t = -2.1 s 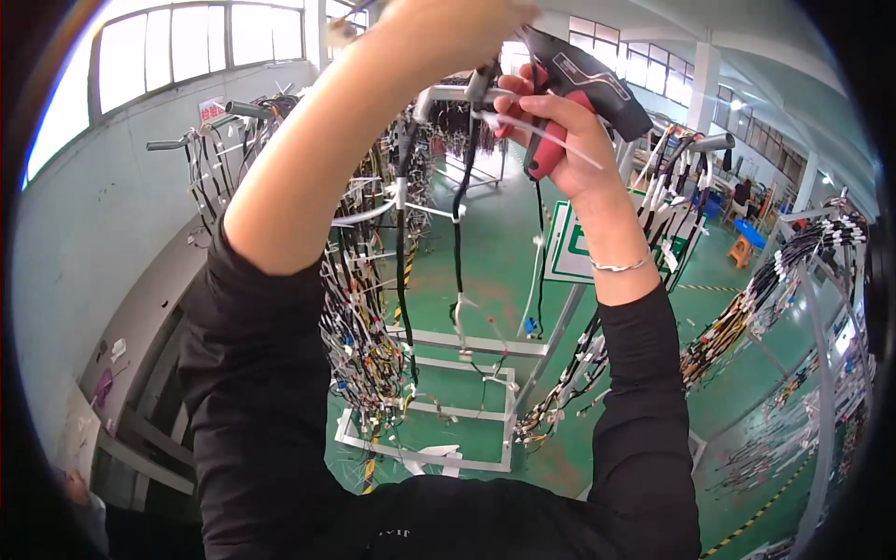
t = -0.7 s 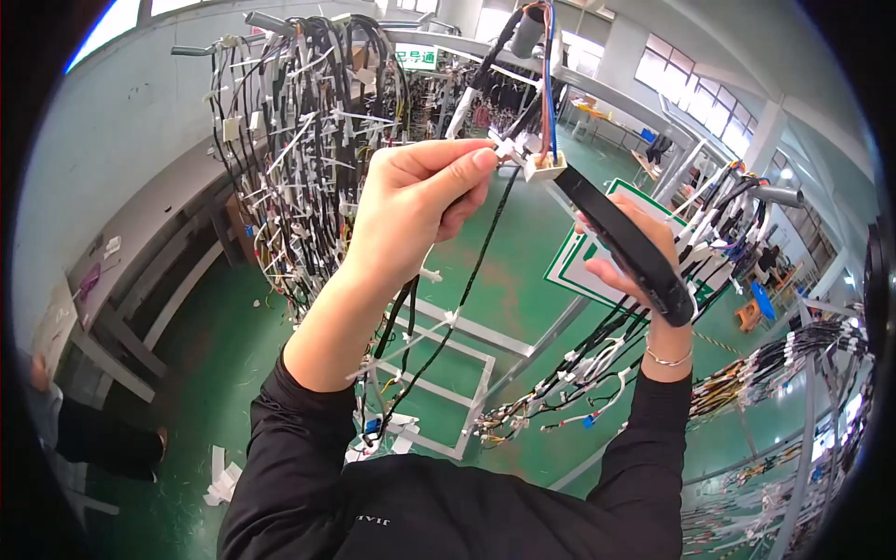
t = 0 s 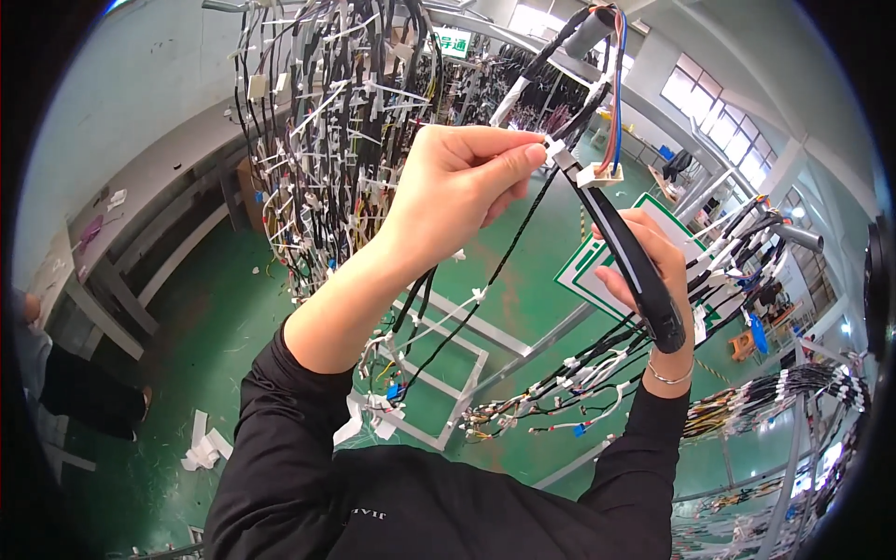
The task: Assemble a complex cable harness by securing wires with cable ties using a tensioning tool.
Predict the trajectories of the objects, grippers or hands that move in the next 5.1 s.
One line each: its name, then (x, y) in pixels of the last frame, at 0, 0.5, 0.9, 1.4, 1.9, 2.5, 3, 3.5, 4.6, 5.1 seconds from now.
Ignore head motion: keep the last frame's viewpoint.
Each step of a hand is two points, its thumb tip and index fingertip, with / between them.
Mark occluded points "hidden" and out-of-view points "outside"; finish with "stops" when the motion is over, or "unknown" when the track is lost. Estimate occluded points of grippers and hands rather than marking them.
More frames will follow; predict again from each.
black and red cable tie gun: (630, 259) (594, 294) (563, 354) (525, 326) (529, 310) (494, 348) (490, 357) (575, 252) (581, 381) (566, 412)
black wire harness with white ties: (549, 154) (517, 196) (543, 246) (442, 234) (402, 266) (403, 265) (407, 259) (452, 234) (512, 310) (506, 321)
left hand: (540, 152)/(546, 151) (507, 169)/(522, 189) (520, 280)/(494, 242) (417, 271)/(414, 239) (361, 299)/(378, 275) (371, 299)/(384, 274) (383, 300)/(389, 273) (410, 279)/(411, 261) (512, 335)/(523, 311) (491, 341)/(503, 314)
right hand: (598, 267)/(602, 226) (577, 295)/(590, 271) (532, 356)/(549, 329) (498, 337)/(512, 308) (495, 325)/(498, 293) (462, 366)/(466, 331) (461, 368)/(474, 344) (552, 270)/(541, 243) (564, 393)/(575, 363) (554, 420)/(557, 389)

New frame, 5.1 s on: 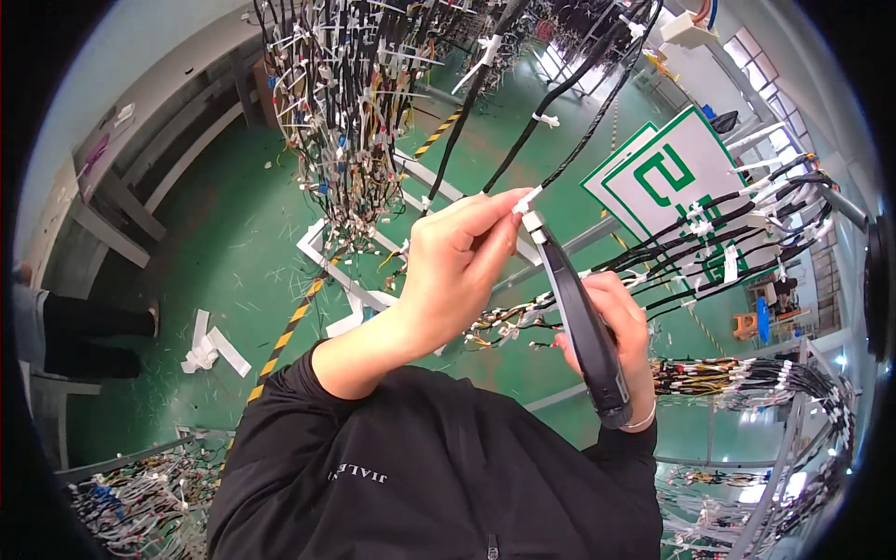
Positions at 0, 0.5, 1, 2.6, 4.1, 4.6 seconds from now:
black and red cable tie gun: (581, 322) (584, 313) (692, 283) (742, 120) (578, 188) (496, 307)
black wire harness with white ties: (529, 196) (533, 188) (594, 58) (623, 16) (485, 67) (451, 184)
left hand: (509, 217)/(527, 188) (507, 221)/(531, 185) (582, 57)/(580, 39) outside (454, 71)/(467, 53) (380, 263)/(403, 233)
right hand: (566, 329)/(575, 292) (563, 318)/(584, 303) (648, 270)/(678, 254) (698, 128)/(710, 104) (538, 194)/(563, 176) (475, 314)/(485, 285)

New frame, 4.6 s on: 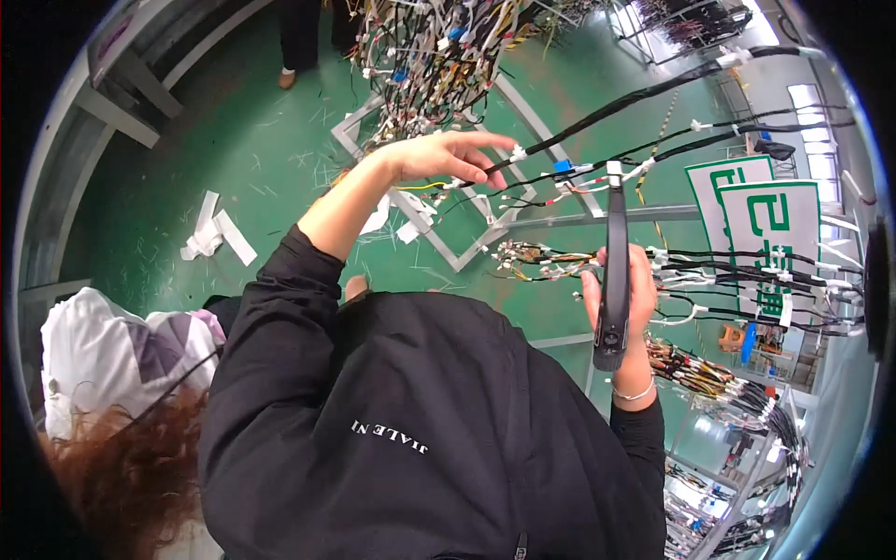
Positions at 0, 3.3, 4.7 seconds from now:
black and red cable tie gun: (615, 273) (560, 170) hidden
black wire harness with white ties: (588, 126) (752, 121) hidden
left hand: (485, 181)/(513, 156) (825, 99)/(799, 71) unknown
right hand: (588, 271)/(612, 248) (521, 158)/(534, 139) unknown

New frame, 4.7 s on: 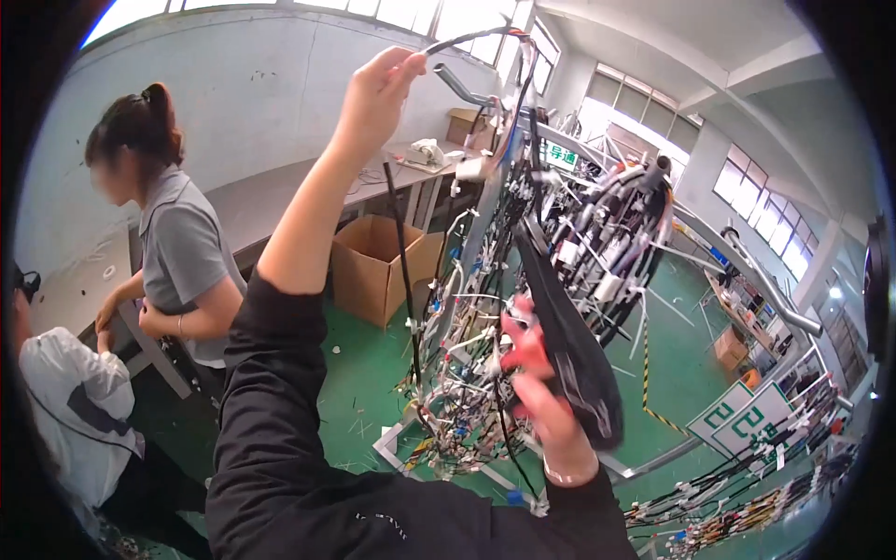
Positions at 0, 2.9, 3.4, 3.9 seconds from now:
black and red cable tie gun: (567, 343) hidden (765, 453) (768, 448)
black wire harness with white ties: hidden (692, 542) (743, 448) (739, 450)
left hand: (423, 59)/(423, 76) (775, 310)/(762, 302) (824, 308)/(822, 307) (834, 225)/(832, 219)

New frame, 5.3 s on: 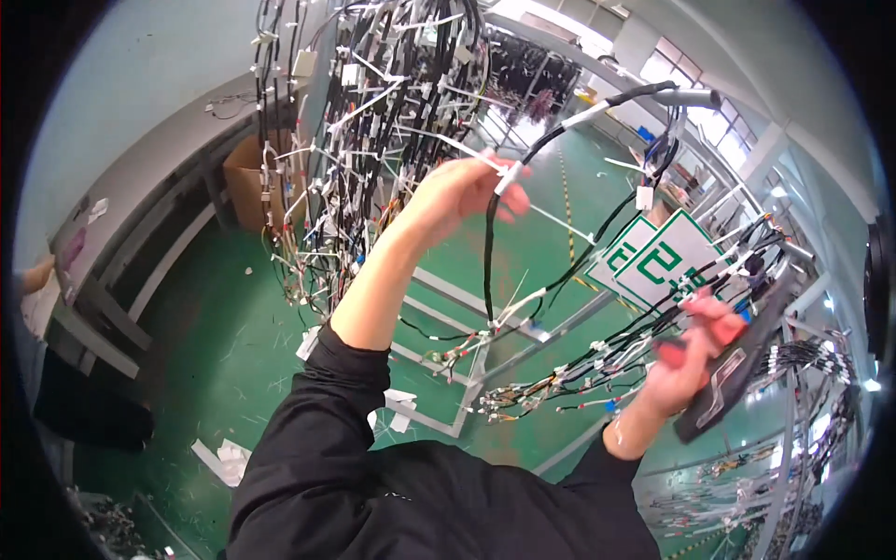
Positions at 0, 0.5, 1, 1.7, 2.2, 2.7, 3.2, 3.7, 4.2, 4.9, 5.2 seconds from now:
black and red cable tie gun: (731, 364) (620, 332) (636, 353) (541, 367) (412, 395) (368, 419) (436, 408) (486, 410) (392, 433) (280, 414) (282, 420)
black wire harness with white ties: (511, 189) (540, 222) (558, 225) (470, 319) (328, 296) (314, 308) (362, 328) (307, 243) (272, 280) (237, 319) (246, 318)
left hand: (485, 155)/(516, 167) (527, 233)/(546, 217) (536, 245)/(551, 214) (427, 368)/(435, 353) (277, 345)/(287, 321) (277, 354)/(281, 326) (314, 387)/(317, 375) (215, 330)/(219, 328) (196, 346)/(200, 341) (184, 356)/(197, 378) (194, 359)/(208, 376)
right hand: (691, 330)/(703, 301) (592, 356)/(590, 308) (603, 359)/(610, 324) (516, 381)/(527, 354) (394, 403)/(393, 374) (350, 422)/(350, 393) (403, 406)/(412, 391) (476, 417)/(488, 419) (385, 436)/(388, 416) (269, 421)/(260, 396) (274, 419)/(265, 399)

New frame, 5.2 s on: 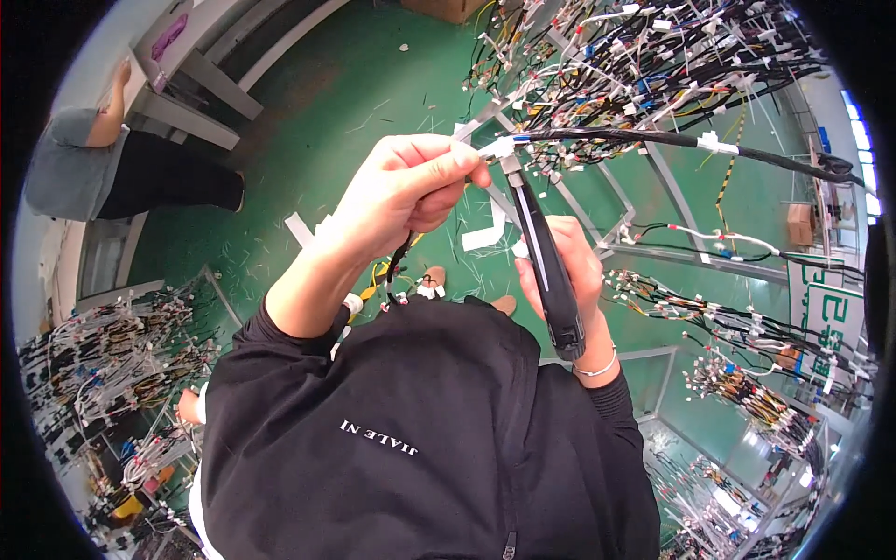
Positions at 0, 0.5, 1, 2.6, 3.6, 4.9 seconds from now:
black and red cable tie gun: (546, 263) (589, 214) (597, 102) (541, 254) (548, 286) (639, 321)
black wire harness with white ties: (616, 136) (545, 109) (485, 73) (539, 85) hidden (693, 162)
left hand: (468, 148)/(480, 180) (487, 112)/(504, 147) (444, 178)/(432, 134) (469, 178)/(465, 183) unknown
right hand: (525, 254)/(536, 230) (536, 233)/(572, 167) (515, 65)/(501, 46) (524, 284)/(522, 252) (523, 302)/(540, 285) (643, 325)/(659, 310)

